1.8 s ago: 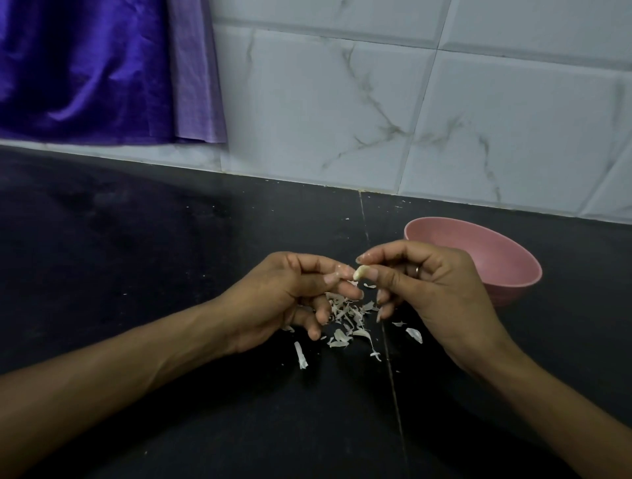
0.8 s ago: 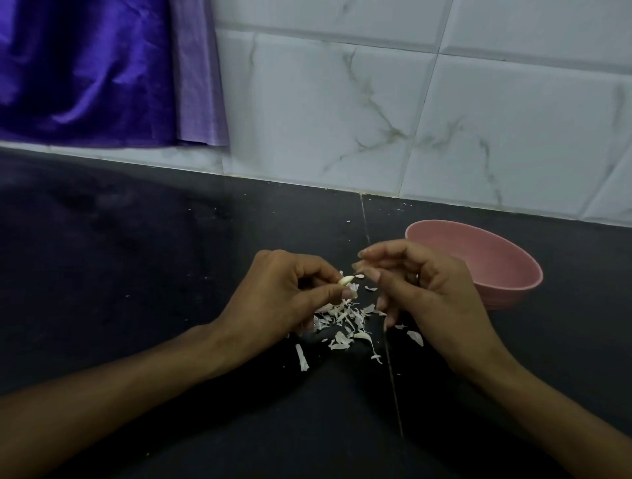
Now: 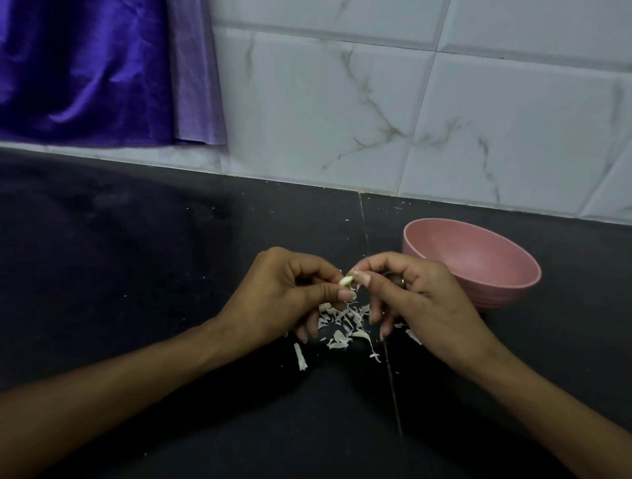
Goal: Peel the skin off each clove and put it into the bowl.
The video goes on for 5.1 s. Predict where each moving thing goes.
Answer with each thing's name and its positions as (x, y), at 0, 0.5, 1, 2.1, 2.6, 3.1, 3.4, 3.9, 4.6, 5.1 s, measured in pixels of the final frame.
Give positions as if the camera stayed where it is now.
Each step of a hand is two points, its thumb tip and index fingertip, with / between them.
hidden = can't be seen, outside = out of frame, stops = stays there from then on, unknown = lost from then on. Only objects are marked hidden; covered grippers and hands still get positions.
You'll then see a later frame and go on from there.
small pale garlic clove: (346, 281) (343, 268) (342, 262) (345, 287) (339, 293) (354, 270) (355, 269) (354, 268) (359, 263) (364, 256)
left hand: (351, 292)/(347, 292) (346, 278)/(350, 284) (349, 265)/(352, 288) (349, 293)/(337, 306) (351, 296)/(330, 304) (346, 279)/(352, 281) (356, 291)/(355, 278) (353, 283)/(360, 285) (351, 280)/(356, 287) (354, 289)/(322, 290)
right hand: (357, 275)/(346, 278) (371, 258)/(360, 262) (361, 273)/(372, 267) (352, 290)/(348, 284) (345, 296)/(345, 292) (363, 269)/(355, 275) (365, 265)/(357, 275) (366, 267)/(357, 272) (366, 266)/(356, 270) (372, 259)/(361, 264)

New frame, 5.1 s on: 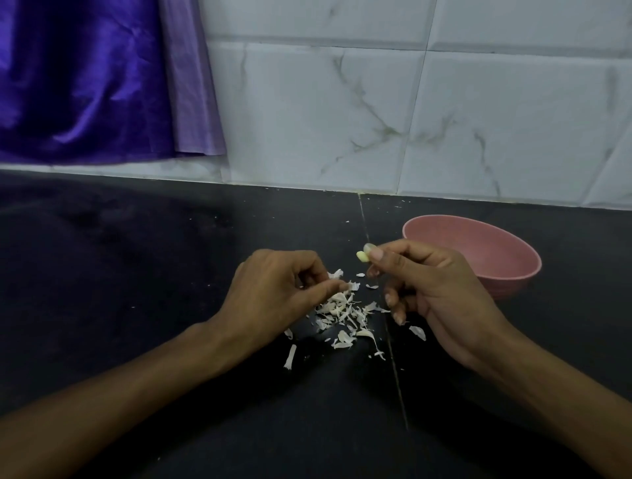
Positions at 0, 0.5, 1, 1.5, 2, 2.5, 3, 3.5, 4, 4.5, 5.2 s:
small pale garlic clove: (362, 256) (360, 262) (352, 278) (483, 271) hidden hidden hidden hidden hidden hidden hidden
garlic clove with papery skin: hidden hidden hidden hidden hidden hidden hidden hidden (361, 311) (362, 309) (344, 289)
pile of garlic skins: (345, 314) (345, 314) (345, 314) (345, 314) (345, 314) (345, 314) (332, 312) (355, 322) stops
left hand: (355, 288)/(324, 291) (335, 274)/(332, 273) (325, 271)/(333, 258) (401, 265)/(398, 261) (401, 251)/(412, 229) (312, 266)/(327, 259) (300, 270)/(323, 271) (309, 274)/(330, 276) (312, 274)/(332, 275) (317, 277)/(334, 277) (343, 291)/(343, 284)
right hand: (370, 258)/(360, 264) (368, 263)/(362, 268) (353, 277)/(357, 275) (489, 263)/(500, 273) (533, 238)/(521, 230) (408, 295)/(396, 288) (332, 313)/(316, 282) (377, 302)/(353, 302) (358, 309)/(348, 308) (362, 311)/(359, 311) (337, 295)/(360, 271)

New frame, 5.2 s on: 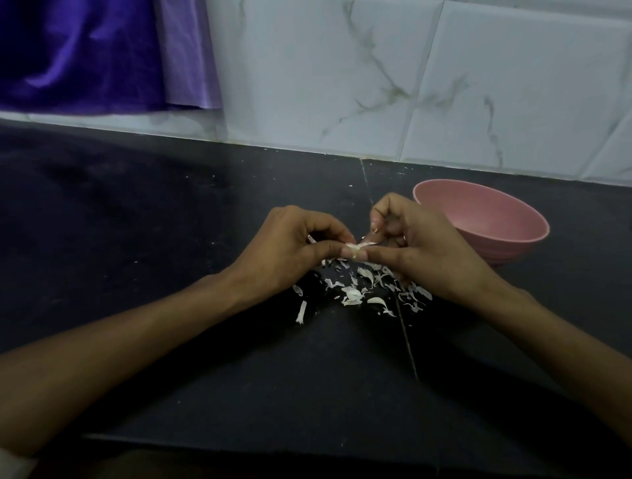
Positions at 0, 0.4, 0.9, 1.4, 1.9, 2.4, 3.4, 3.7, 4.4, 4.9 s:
garlic clove with papery skin: (355, 248) (350, 238) (353, 241) (354, 238) (353, 242) (352, 242) (350, 224) (348, 226) (352, 240) (356, 237)
curved unpeeled garlic clove: hidden hidden hidden hidden hidden hidden (363, 229) (374, 232) (348, 277) (348, 277)
left hand: (353, 250)/(353, 244) (342, 236)/(347, 236) (355, 242)/(354, 239) (356, 246)/(350, 242) (355, 250)/(351, 249) (359, 247)/(353, 246) (352, 235)/(350, 234) (352, 236)/(340, 234) (363, 251)/(349, 246) (358, 241)/(349, 240)
right hand: (348, 254)/(374, 230) (362, 251)/(370, 233) (354, 258)/(352, 247) (363, 238)/(358, 233) (360, 245)/(355, 240) (359, 244)/(351, 240) (371, 230)/(361, 229) (372, 233)/(373, 228) (357, 240)/(354, 238) (363, 236)/(357, 235)

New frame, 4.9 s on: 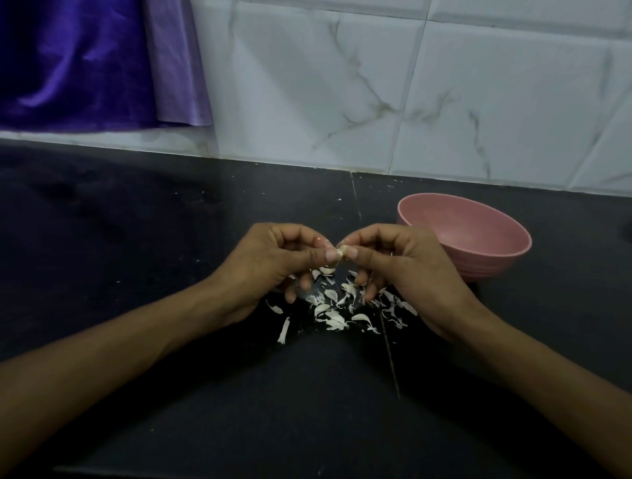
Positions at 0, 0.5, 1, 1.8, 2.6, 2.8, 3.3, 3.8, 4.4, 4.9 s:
left hand: (339, 258)/(332, 256) (338, 254)/(334, 265) (340, 259)/(325, 252) (337, 249)/(328, 251) (337, 245)/(325, 246) (335, 244)/(326, 248) (337, 244)/(330, 251) (332, 238)/(329, 237) (337, 239)/(333, 248) (336, 241)/(327, 250)
right hand: (346, 253)/(340, 251) (339, 261)/(331, 257) (346, 249)/(345, 251) (345, 253)/(337, 242) (339, 265)/(330, 257) (339, 267)/(332, 262) (339, 259)/(331, 253) (343, 252)/(346, 249) (339, 260)/(342, 251) (335, 269)/(336, 259)

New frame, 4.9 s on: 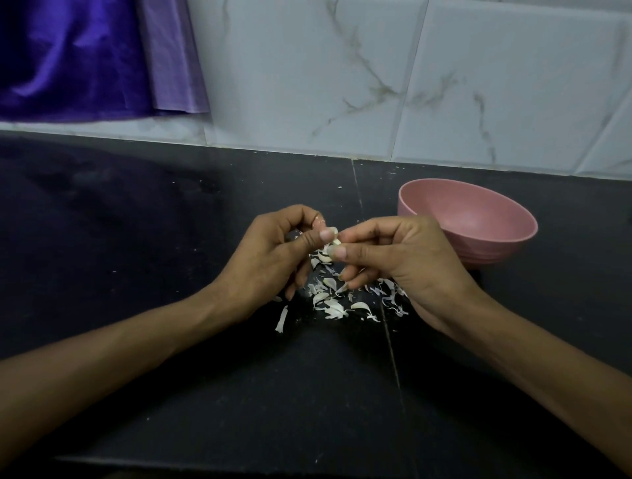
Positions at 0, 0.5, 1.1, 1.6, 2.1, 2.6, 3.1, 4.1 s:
garlic clove with papery skin: (335, 239) (343, 229) (339, 235) (337, 236) (337, 236) (336, 237) (337, 234) (342, 230)
left hand: (334, 227)/(326, 237) (333, 229)/(319, 225) (338, 231)/(335, 240) (332, 238)/(327, 228) (332, 233)/(322, 228) (331, 230)/(322, 232) (332, 226)/(322, 225) (336, 232)/(330, 235)
right hand: (334, 256)/(334, 246) (346, 241)/(345, 232) (340, 247)/(341, 235) (342, 241)/(340, 234) (340, 242)/(339, 241) (338, 243)/(336, 243) (340, 245)/(328, 247) (345, 242)/(324, 240)

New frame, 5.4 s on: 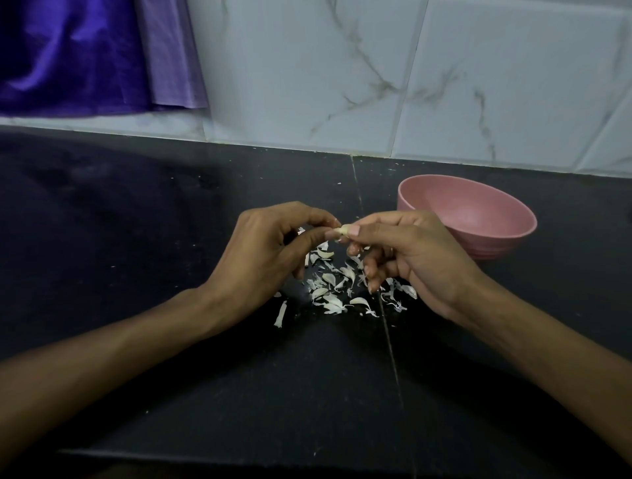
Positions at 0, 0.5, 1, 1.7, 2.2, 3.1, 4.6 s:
left hand: (334, 230)/(339, 225) (338, 233)/(333, 232) (337, 238)/(344, 231) (338, 240)/(337, 242) (319, 214)/(320, 224) (338, 236)/(329, 240) (343, 243)/(331, 246)
right hand: (345, 233)/(338, 240) (349, 230)/(334, 230) (353, 225)/(338, 230) (349, 230)/(336, 234) (348, 233)/(335, 236) (353, 226)/(343, 227) (339, 236)/(336, 234)

